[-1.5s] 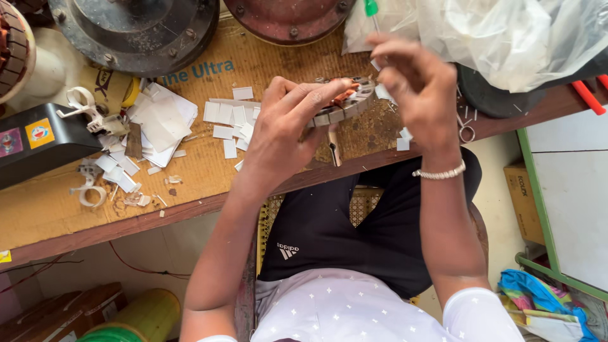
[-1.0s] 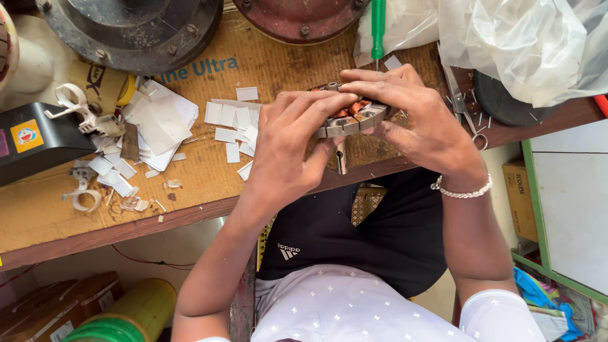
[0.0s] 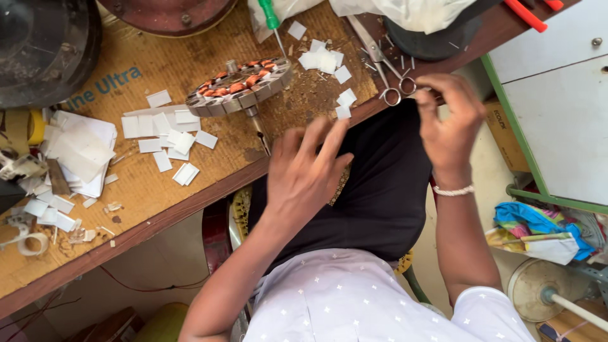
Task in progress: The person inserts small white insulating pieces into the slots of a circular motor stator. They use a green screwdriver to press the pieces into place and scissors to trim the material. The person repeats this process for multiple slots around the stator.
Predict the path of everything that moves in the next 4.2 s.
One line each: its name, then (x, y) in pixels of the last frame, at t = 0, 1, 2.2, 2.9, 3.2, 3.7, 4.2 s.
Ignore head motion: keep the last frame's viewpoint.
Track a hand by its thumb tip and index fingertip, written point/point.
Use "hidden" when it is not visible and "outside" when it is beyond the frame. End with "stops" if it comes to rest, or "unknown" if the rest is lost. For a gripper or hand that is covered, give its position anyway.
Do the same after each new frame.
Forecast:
metal scissors: (377, 57) (407, 147) (356, 172) (353, 167) (460, 148) (454, 149) (343, 165)
small white insulating piece: (343, 112) (354, 137) (346, 142) (341, 139) (355, 139) (379, 164) (335, 138)
left hand: (344, 157)/(342, 121) (344, 140)/(351, 122) (340, 138)/(339, 130) (334, 134)/(333, 128) (343, 139)/(346, 133) (369, 168)/(372, 156) (324, 139)/(326, 132)
right hand: (407, 84)/(417, 79) (371, 192)/(371, 167) (359, 231)/(337, 197) (352, 221)/(342, 199) (388, 177)/(394, 135) (382, 167)/(393, 151) (341, 235)/(324, 187)

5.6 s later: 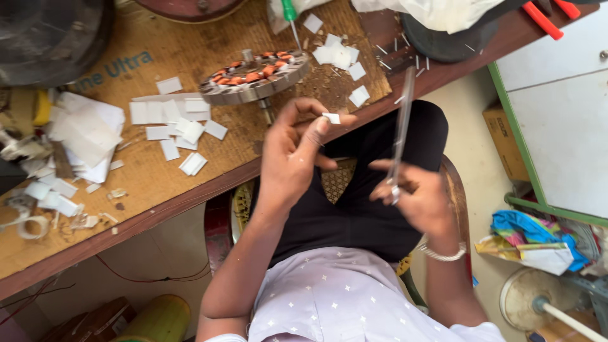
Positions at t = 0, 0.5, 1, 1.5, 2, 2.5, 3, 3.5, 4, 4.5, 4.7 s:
metal scissors: (402, 133) (437, 52) (416, 34) stops
small white insulating piece: (332, 118) (339, 142) (337, 150) (330, 162) (333, 160) (347, 162) (346, 166) (340, 181) (341, 184) stops
left hand: (325, 114)/(328, 107) (331, 148)/(332, 129) (324, 154)/(325, 150) (327, 166)/(328, 159) (326, 162)/(322, 158) (344, 162)/(340, 153) (344, 173)/(336, 163) (337, 183)/(335, 181) (336, 175)/(328, 172) (334, 200)/(333, 181) (340, 199)/(341, 181)
right hand: (379, 190)/(375, 168) (450, 90)/(460, 74) (335, 159)/(336, 140) (332, 166)/(340, 156) (336, 158)/(337, 151) (352, 166)/(353, 150) (341, 161)/(356, 157) (339, 183)/(347, 176) (341, 168)/(349, 158) (351, 174)/(350, 168) (355, 179)/(349, 176)

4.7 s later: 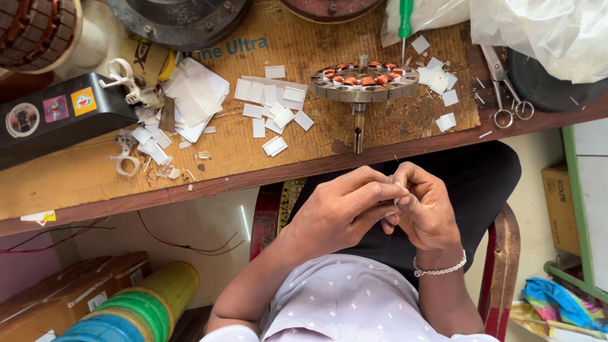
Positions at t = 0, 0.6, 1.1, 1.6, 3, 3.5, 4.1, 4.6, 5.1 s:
circular motor stator with copper coils: (364, 83) (364, 83) (371, 68) (375, 73) (366, 91) (366, 93) (375, 96) (374, 93) (371, 91)
small white insulating piece: (396, 200) (411, 172) (417, 102) (397, 80) (375, 105) (386, 106) (393, 103) (384, 100) hidden
left hand: (396, 210)/(403, 193) (394, 197)/(398, 162) (364, 80)/(372, 50) (382, 93)/(389, 37) (361, 112)/(375, 74) (368, 111)/(376, 80) (373, 117)/(370, 91) (373, 115)/(368, 88) (372, 112)/(365, 86)
right hand: (408, 195)/(399, 191) (423, 174)/(422, 157) (425, 94)/(434, 86) (403, 78)/(408, 77) (386, 105)/(391, 99) (399, 104)/(401, 100) (395, 102)/(406, 92) (399, 109)/(392, 96) (399, 109)/(387, 95)

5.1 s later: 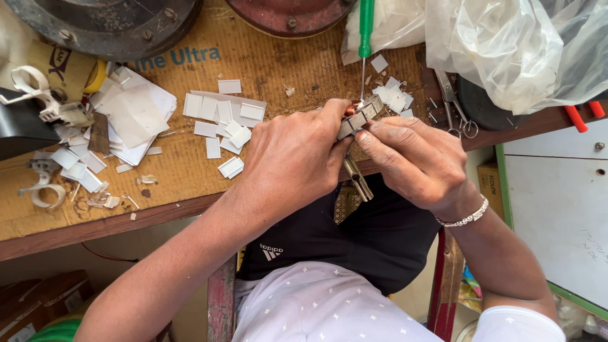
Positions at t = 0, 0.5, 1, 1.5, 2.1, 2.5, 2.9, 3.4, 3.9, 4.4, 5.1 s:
circular motor stator with copper coils: (347, 123) (347, 127) (342, 126) (342, 133) (328, 161) (332, 170) (338, 162) (340, 155) (334, 159) (332, 160) (337, 131)
left hand: (346, 143)/(338, 114) (346, 145)/(335, 121) (339, 145)/(325, 129) (328, 148)/(320, 137) (319, 175)/(341, 139) (330, 196)/(338, 159) (349, 185)/(346, 155) (350, 177)/(343, 147) (335, 176)/(333, 161) (331, 181)/(331, 172) (341, 154)/(341, 118)
right hand: (374, 142)/(365, 132) (375, 150)/(364, 135) (367, 151)/(354, 136) (369, 153)/(353, 141) (335, 178)/(357, 156) (338, 192)/(345, 162) (350, 180)/(359, 145) (354, 184)/(358, 135) (350, 179)/(350, 151) (346, 185)/(350, 157) (356, 136)/(357, 107)

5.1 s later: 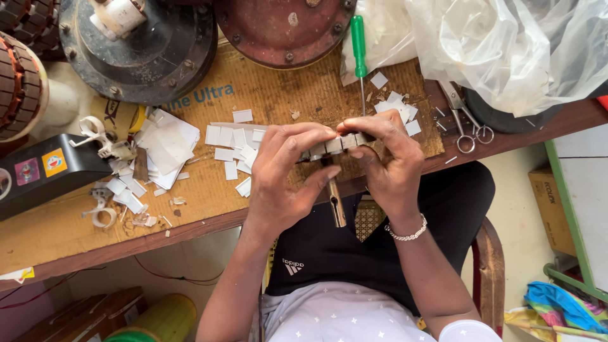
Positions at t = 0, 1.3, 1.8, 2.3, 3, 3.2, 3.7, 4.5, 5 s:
circular motor stator with copper coils: (328, 147) (329, 140) (333, 134) (330, 136) (328, 137) (326, 143) (325, 141) (329, 141) (315, 144)
green-handled screwdriver: (360, 61) (360, 61) (426, 161) (396, 151) (383, 147) (382, 150) (460, 160) (427, 125) (294, 94)
left hand: (335, 168)/(325, 136) (333, 149)/(326, 124) (329, 149)/(340, 126) (346, 163)/(333, 135) (336, 162)/(328, 138) (330, 164)/(327, 142) (337, 163)/(322, 140) (320, 162)/(321, 143) (311, 160)/(308, 143)
right hand: (345, 151)/(348, 122) (367, 59)/(357, 60) (408, 167)/(411, 149) (375, 161)/(377, 142) (370, 154)/(379, 136) (377, 163)/(379, 145) (471, 167)/(448, 144) (440, 115)/(418, 124) (270, 85)/(271, 85)

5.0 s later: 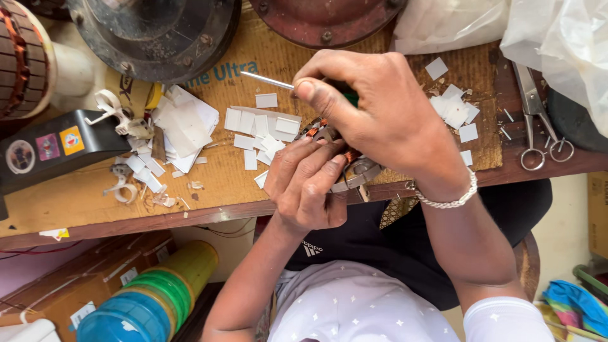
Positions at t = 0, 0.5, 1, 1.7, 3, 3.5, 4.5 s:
circular motor stator with copper coils: (344, 155) (351, 145) (356, 149) (353, 150) (352, 145) (358, 144) (359, 143)
green-handled screwdriver: (328, 93) (515, 159) (472, 167) (410, 154) outside outside (536, 230)
left hand: (336, 171)/(337, 155) (355, 166)/(339, 142) (362, 181)/(354, 152) (369, 182)/(361, 153) (356, 175)/(355, 145) (365, 168)/(359, 143) (376, 169)/(353, 151)
right hand: (301, 83)/(301, 79) (550, 150)/(515, 130) (460, 180)/(458, 148) (421, 172)/(400, 147) outside outside (540, 253)/outside

